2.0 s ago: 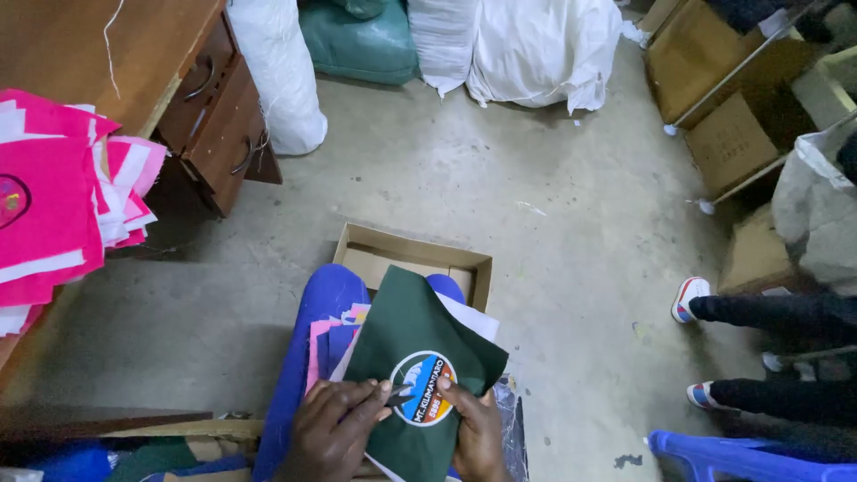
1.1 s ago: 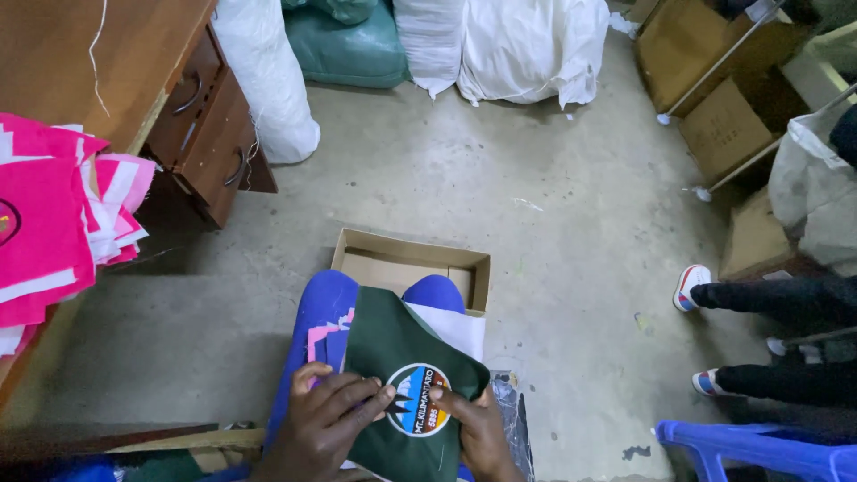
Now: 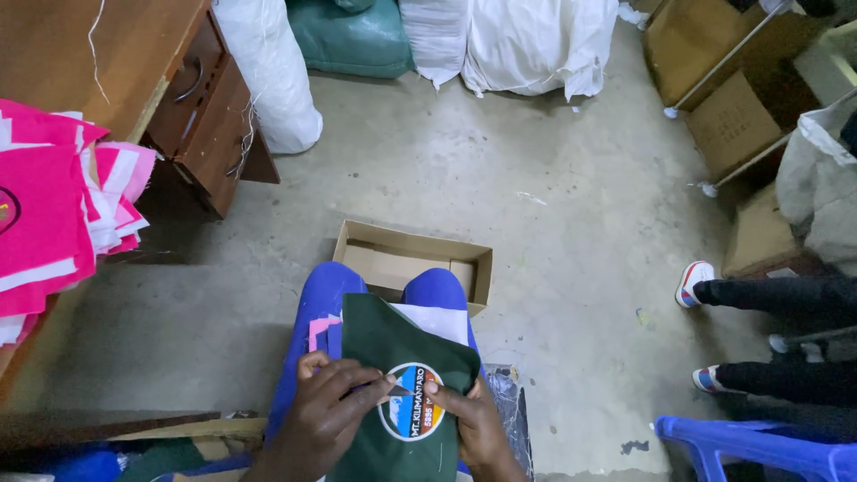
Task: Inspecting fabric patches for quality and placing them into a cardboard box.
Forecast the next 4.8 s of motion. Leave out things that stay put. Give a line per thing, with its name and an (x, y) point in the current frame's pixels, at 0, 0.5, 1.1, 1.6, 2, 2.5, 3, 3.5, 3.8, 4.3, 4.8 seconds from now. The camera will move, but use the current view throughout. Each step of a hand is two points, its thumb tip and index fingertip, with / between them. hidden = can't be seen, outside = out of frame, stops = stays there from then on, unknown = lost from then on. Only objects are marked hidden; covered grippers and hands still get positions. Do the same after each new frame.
small thread snips: (395, 390) (392, 409) (395, 407) (399, 402) (398, 401) (397, 403) (394, 405) (385, 394) (391, 396) (400, 397) (401, 401)
left hand: (378, 404)/(390, 385) (394, 427)/(402, 398) (385, 423)/(392, 396) (382, 419)/(392, 393) (383, 412)/(393, 391) (385, 420)/(395, 392) (385, 418)/(394, 392) (378, 404)/(382, 385) (382, 411)/(387, 385) (381, 408)/(391, 390) (387, 408)/(394, 393)
right hand: (428, 386)/(427, 357) (434, 380)/(430, 365) (431, 386)/(430, 364) (433, 385)/(433, 361) (433, 386)/(433, 366) (432, 383)/(433, 363) (432, 385)/(435, 368) (430, 384)/(432, 359) (429, 386)/(433, 356) (426, 386)/(421, 373) (427, 387)/(425, 362)

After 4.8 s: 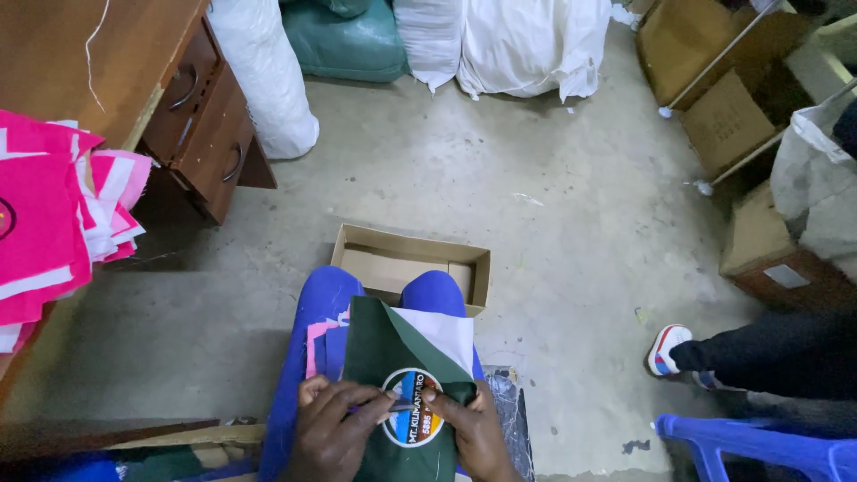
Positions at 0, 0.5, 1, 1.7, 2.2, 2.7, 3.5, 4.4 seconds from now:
small thread snips: (399, 407) (389, 416) (390, 417) (392, 418) (394, 427) (395, 429) (394, 422) (394, 429)
left hand: (386, 414)/(392, 400) (384, 422)/(403, 405) (363, 407)/(370, 363) (396, 436)/(394, 383) (392, 441)/(392, 406) (390, 444)/(397, 407) (391, 429)/(397, 399) (389, 442)/(394, 408)
right hand: (425, 392)/(423, 367) (427, 384)/(411, 384) (428, 384)/(423, 364) (439, 378)/(424, 378) (432, 388)/(421, 383) (435, 391)/(436, 374) (429, 389)/(424, 372) (439, 395)/(434, 377)

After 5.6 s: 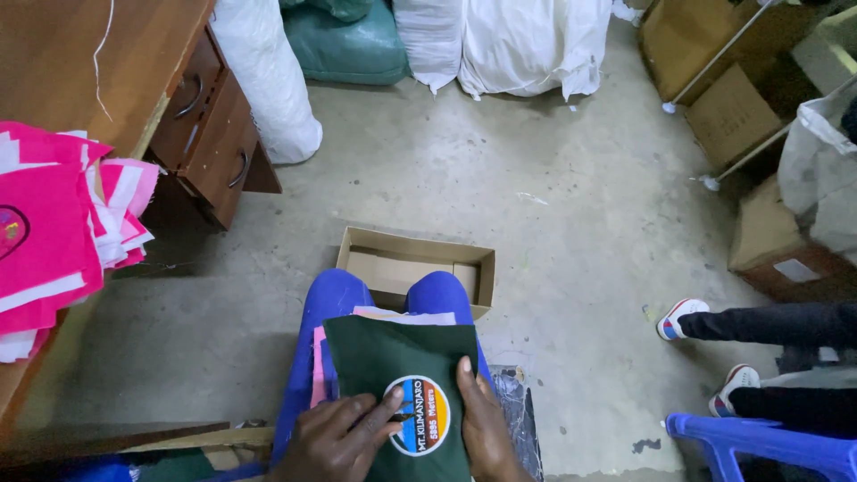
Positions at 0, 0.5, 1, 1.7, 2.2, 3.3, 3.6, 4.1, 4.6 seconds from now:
small thread snips: (398, 418) (400, 418) (399, 421) (398, 414) (400, 410) (399, 419) (399, 420) (381, 422) (397, 417)
right hand: (471, 361)/(437, 369) (453, 362)/(426, 380) (438, 366)/(419, 378) stops

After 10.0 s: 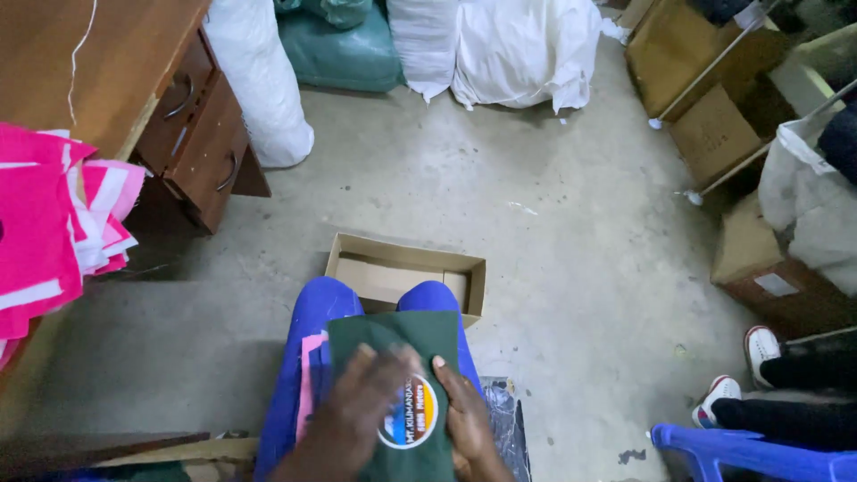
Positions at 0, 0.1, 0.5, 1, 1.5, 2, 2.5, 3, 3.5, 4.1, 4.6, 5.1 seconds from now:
dark green fabric with round embroidered logo: (399, 396) (396, 401) (405, 385) (409, 389) (420, 377) (427, 373) (419, 383) (419, 387) (422, 389) (421, 391) (416, 400) (416, 401)
left hand: (382, 406)/(413, 368) (296, 352)/(282, 314) (403, 426)/(403, 386) (401, 422)/(399, 385) (416, 475)/(440, 460) (402, 439)/(412, 405) (402, 443)/(417, 413) (403, 445)/(416, 416) (403, 445)/(417, 418) (402, 446)/(416, 417) (400, 456)/(415, 420) (400, 459)/(416, 419)
right hand: (443, 365)/(421, 378) (446, 371)/(420, 393) (443, 366)/(431, 363) (443, 371)/(429, 379) (460, 354)/(445, 361) (459, 357)/(441, 367) (452, 360)/(431, 372) (453, 362)/(433, 374) (453, 362)/(433, 377) (450, 367)/(434, 379) (441, 379)/(435, 392) (440, 379)/(434, 394)

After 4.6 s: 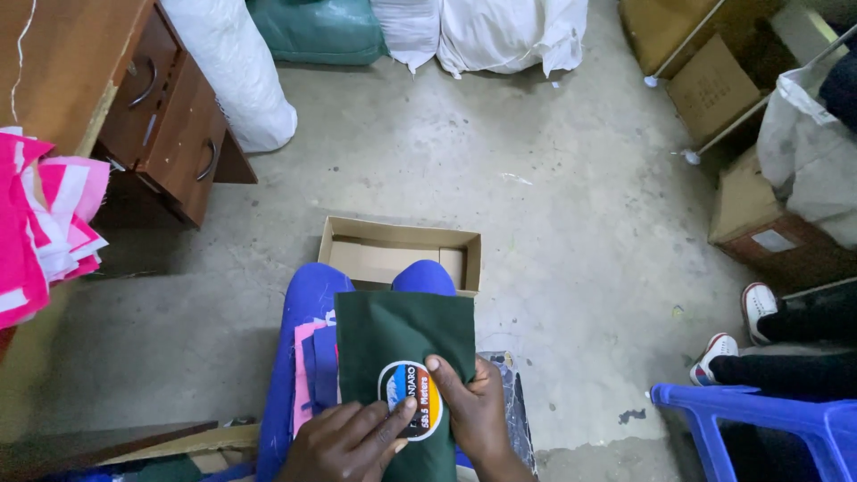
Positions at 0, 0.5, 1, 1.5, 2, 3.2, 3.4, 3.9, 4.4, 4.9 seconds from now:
small thread snips: hidden hidden hidden hidden (383, 415) (382, 413) (381, 414) (389, 414) (386, 416) (387, 435)
left hand: (393, 443)/(406, 406) (392, 445)/(408, 406) (394, 445)/(407, 408) (386, 446)/(408, 408) (389, 437)/(411, 409) (396, 442)/(414, 414) (396, 443)/(413, 417) (393, 431)/(416, 413) (394, 432)/(411, 415) (408, 447)/(414, 428)

